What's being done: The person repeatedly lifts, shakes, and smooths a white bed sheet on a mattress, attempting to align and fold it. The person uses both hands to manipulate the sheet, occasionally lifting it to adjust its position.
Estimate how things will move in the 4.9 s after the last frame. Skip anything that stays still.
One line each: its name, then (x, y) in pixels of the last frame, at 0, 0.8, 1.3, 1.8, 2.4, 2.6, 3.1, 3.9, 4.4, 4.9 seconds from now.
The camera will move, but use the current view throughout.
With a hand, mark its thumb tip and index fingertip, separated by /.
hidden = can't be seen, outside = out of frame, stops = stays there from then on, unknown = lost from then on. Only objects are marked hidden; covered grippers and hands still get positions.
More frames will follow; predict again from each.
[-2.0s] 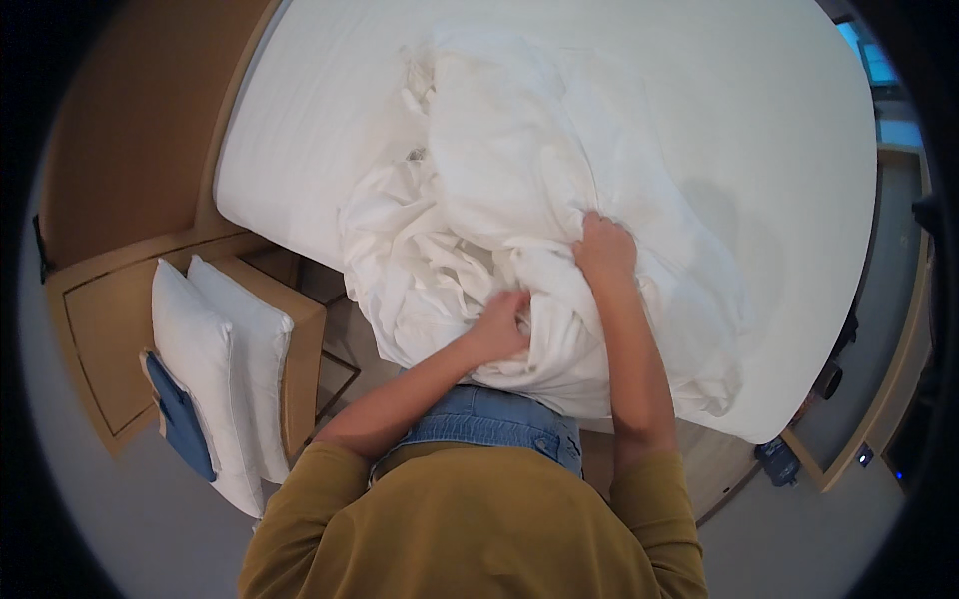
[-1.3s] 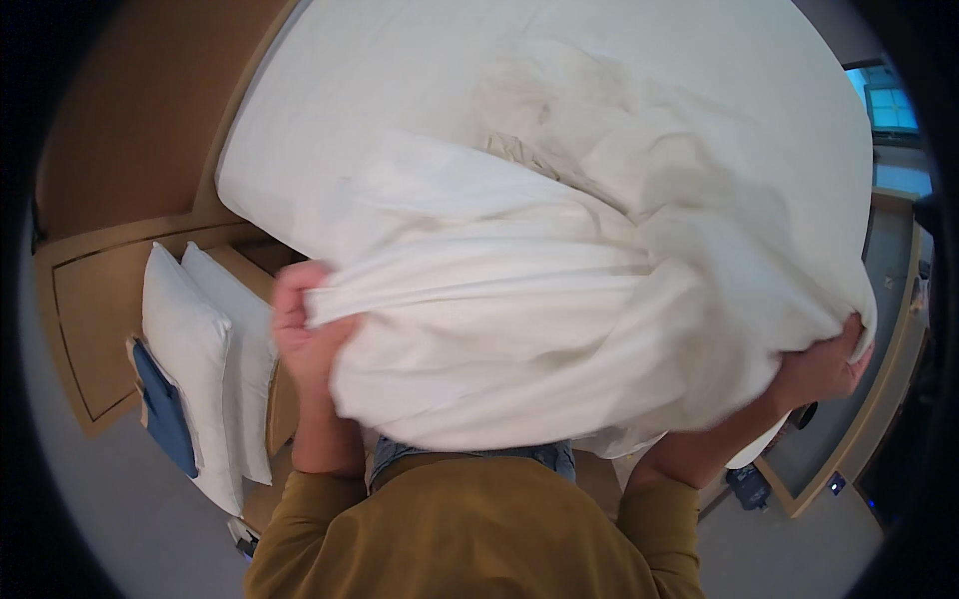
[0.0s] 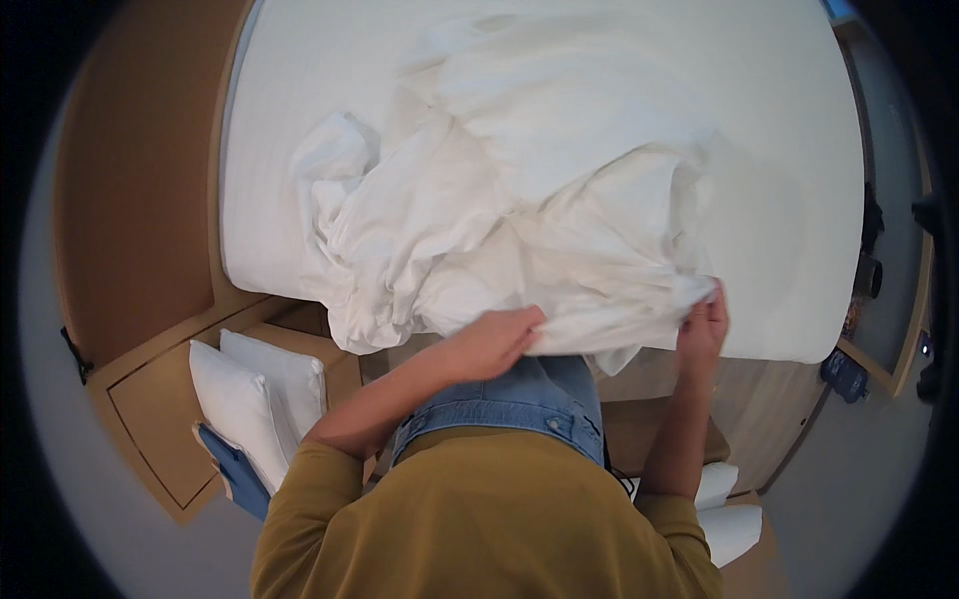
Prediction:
loose white bed sheet: (509, 202) (556, 206) (478, 194) (501, 187) (479, 186) (490, 187) (500, 184) (470, 165) (374, 152) (442, 154)
left hand: (535, 338)/(536, 329) (454, 226)/(429, 196) (580, 401)/(579, 396) (488, 247)/(483, 227) (476, 225)/(477, 211) (461, 217)/(461, 194) (536, 304)/(552, 271) (401, 317)/(398, 301) (310, 281)/(287, 262) (473, 241)/(444, 200)
right hand: (696, 292)/(691, 275) (749, 275)/(758, 268) (521, 223)/(504, 216) (647, 277)/(655, 272) (545, 218)/(551, 204) (588, 271)/(596, 261) (574, 210)/(588, 205) (651, 152)/(655, 127) (532, 63)/(540, 27) (640, 228)/(662, 217)

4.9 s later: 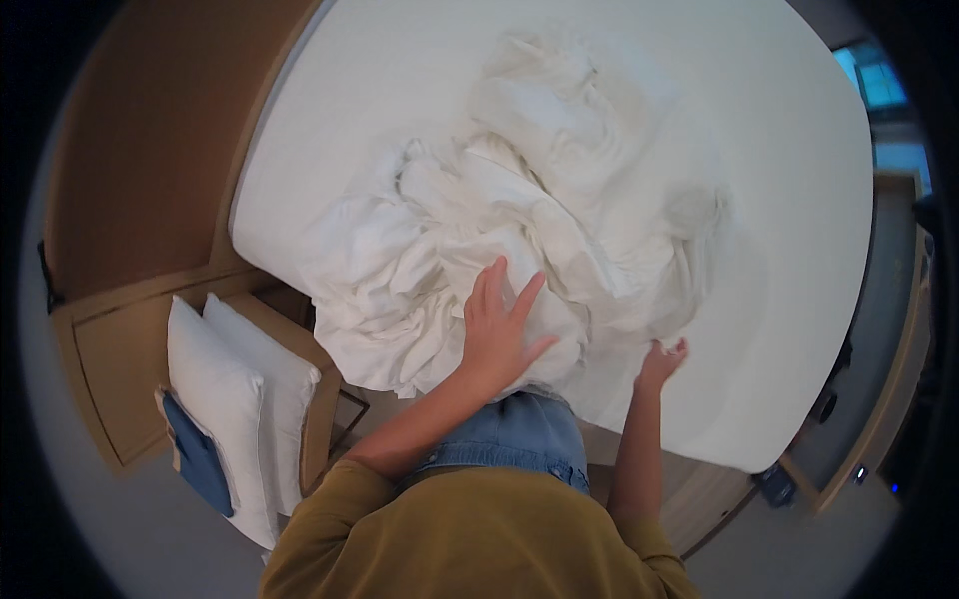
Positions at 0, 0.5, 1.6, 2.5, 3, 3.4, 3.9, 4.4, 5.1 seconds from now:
loose white bed sheet: (517, 217) (556, 239) (627, 290) (568, 252) (581, 272) (576, 319) (695, 540) (639, 362) (639, 359)
left hand: (536, 327)/(527, 284) (230, 221)/(232, 205) (554, 423)/(556, 375) (568, 340)/(579, 314) (510, 380)/(518, 370) (428, 470)/(418, 445) outside/(483, 596) (460, 417)/(500, 374) (430, 399)/(430, 388)
right hand: (656, 339)/(676, 333) (651, 330)/(647, 319) (640, 338)/(644, 331) (617, 377)/(625, 350) (618, 389)/(650, 380) (598, 358)/(608, 341) (837, 473)/(843, 441) (767, 334)/(786, 299) (752, 373)/(753, 352)

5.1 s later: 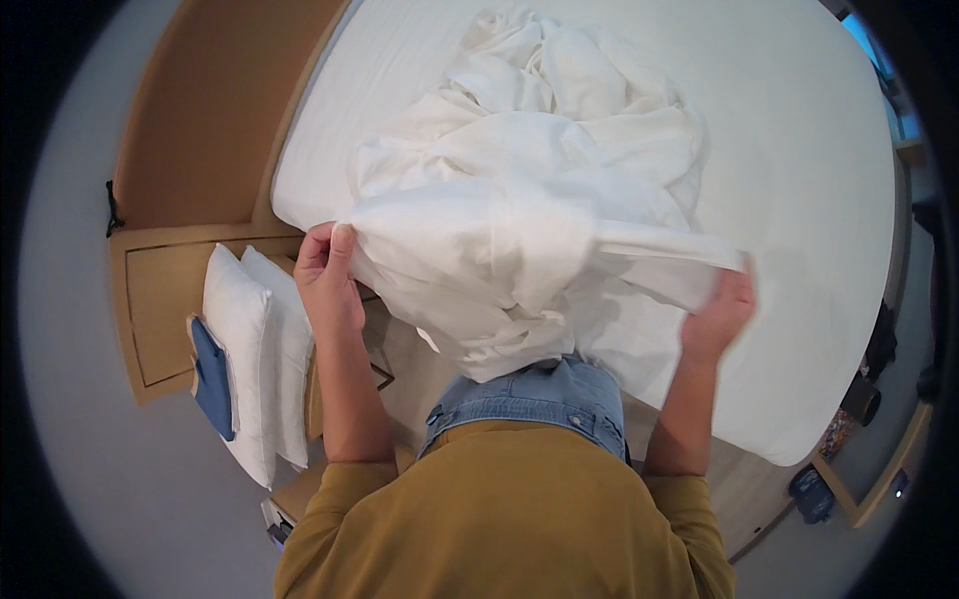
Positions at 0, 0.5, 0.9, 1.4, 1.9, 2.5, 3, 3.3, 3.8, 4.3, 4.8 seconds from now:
loose white bed sheet: (524, 202) (530, 185) (583, 213) (537, 198) (520, 204) (509, 209) (543, 208) (549, 181) (546, 167) (567, 169) (572, 170)
left hand: (341, 227)/(347, 225) (578, 291)/(570, 270) (434, 252)/(453, 234) (285, 341)/(274, 283) (288, 340)/(244, 305) (233, 347)/(232, 299) (173, 252)/(157, 243) (480, 225)/(458, 174) (551, 222)/(562, 208) (485, 206)/(505, 173) (480, 189)/(487, 171)
right hand: (716, 263)/(715, 241) (774, 306)/(779, 269) (873, 311)/(871, 289) (704, 216)/(707, 214) (593, 284)/(598, 261) (614, 289)/(625, 281) (798, 340)/(805, 282) (736, 240)/(713, 225) (706, 235)/(713, 198) (601, 274)/(620, 236) (694, 291)/(710, 290)

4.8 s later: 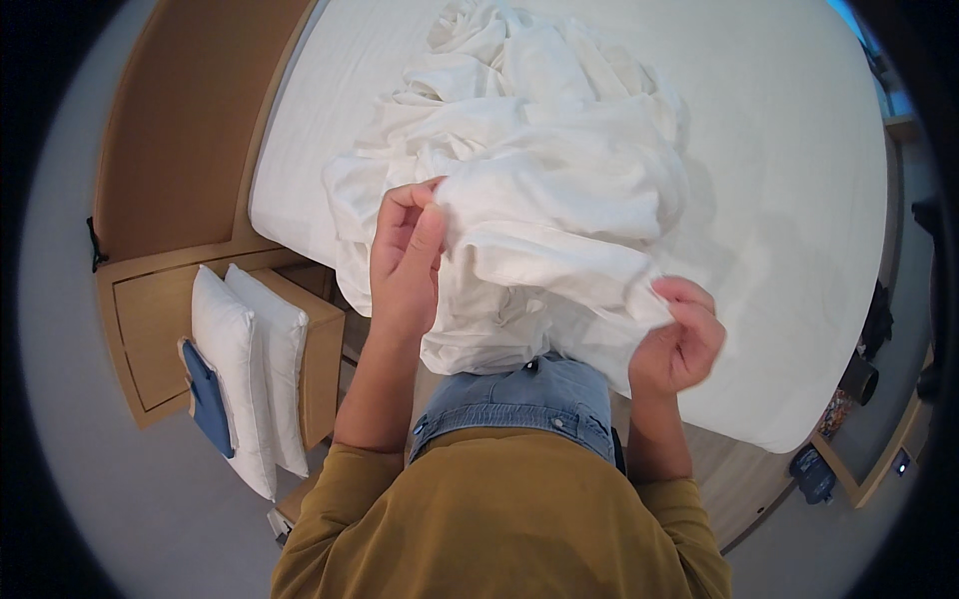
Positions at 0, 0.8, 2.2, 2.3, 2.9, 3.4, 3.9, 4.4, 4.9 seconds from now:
loose white bed sheet: (517, 187) (517, 194) (484, 192) (482, 194) (291, 165) (403, 137) (432, 123) (527, 182) (521, 201)
left hand: (423, 215)/(430, 193) (481, 327)/(463, 289) (504, 330)/(463, 273) (496, 338)/(457, 286) (214, 198)/(188, 196) (444, 181)/(434, 157) (601, 216)/(603, 176) (573, 420)/(560, 383) (595, 393)/(613, 370)
right hand: (660, 308)/(677, 307) (594, 346)/(611, 334) (679, 279)/(694, 272) (648, 275)/(646, 236) (782, 293)/(840, 247) (743, 245)/(784, 171) (847, 413)/(918, 366) unknown

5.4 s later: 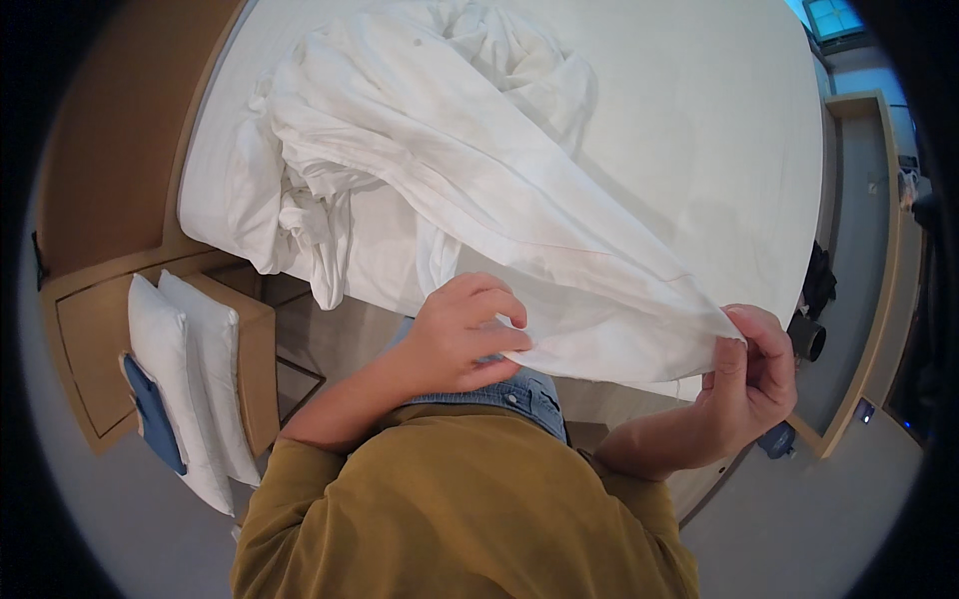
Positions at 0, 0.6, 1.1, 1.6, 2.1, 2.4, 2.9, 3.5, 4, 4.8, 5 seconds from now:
loose white bed sheet: (457, 165) (451, 167) (448, 168) (449, 170) (386, 155) (359, 156) (348, 169) (320, 187) (394, 182) (362, 218) (365, 197)
left hand: (516, 353)/(518, 339) (498, 299)/(528, 281) (522, 312)/(551, 296) (504, 289)/(522, 271) (563, 360)/(566, 350) (540, 310)/(537, 295) (521, 212)/(522, 182) (357, 421)/(360, 418) (503, 312)/(504, 300) (333, 355)/(313, 340) (404, 303)/(400, 283)
right hand: (727, 335)/(737, 315) (698, 353)/(709, 334) (683, 352)/(697, 337) (694, 350)/(701, 338) (577, 357)/(573, 307) (596, 322)/(596, 305) (634, 318)/(640, 322) (781, 271)/(765, 261) (779, 300)/(775, 283) (772, 280)/(762, 264) (729, 304)/(723, 285)

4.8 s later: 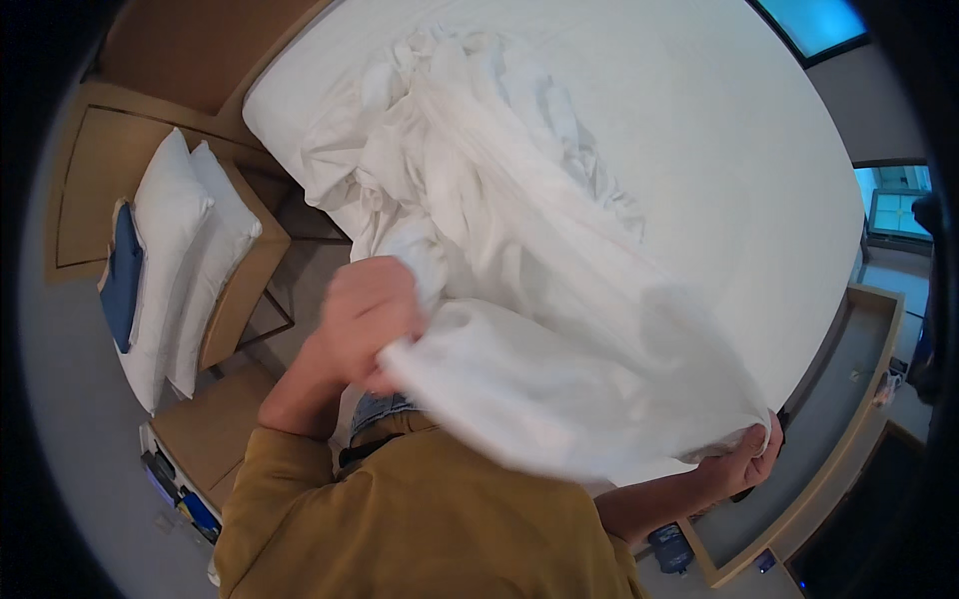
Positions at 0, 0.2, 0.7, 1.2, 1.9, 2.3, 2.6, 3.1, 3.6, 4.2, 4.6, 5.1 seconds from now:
loose white bed sheet: (509, 240) (503, 214) (517, 226) (524, 218) (506, 218) (462, 192) (448, 190) (457, 200) (457, 198) (446, 183) (424, 186) (461, 191)
left hand: (429, 352)/(414, 329) (479, 322)/(485, 303) (527, 338)/(543, 322) (514, 305)/(541, 289) (534, 380)/(555, 377) (567, 378)/(582, 368) (516, 331)/(515, 311) (480, 286)/(497, 267) (457, 368)/(456, 350) (477, 276)/(477, 263) (399, 288)/(391, 278) (428, 300)/(404, 267)
right hand: (764, 428)/(760, 413) (734, 433)/(732, 419) (730, 473)/(733, 448) (720, 459)/(727, 445) (704, 402)/(717, 385) (585, 386)/(596, 324) (598, 365)/(594, 342) (668, 365)/(662, 357) (712, 332)/(718, 316) (471, 240)/(497, 184) (600, 214)/(603, 183) (601, 255)/(622, 223)

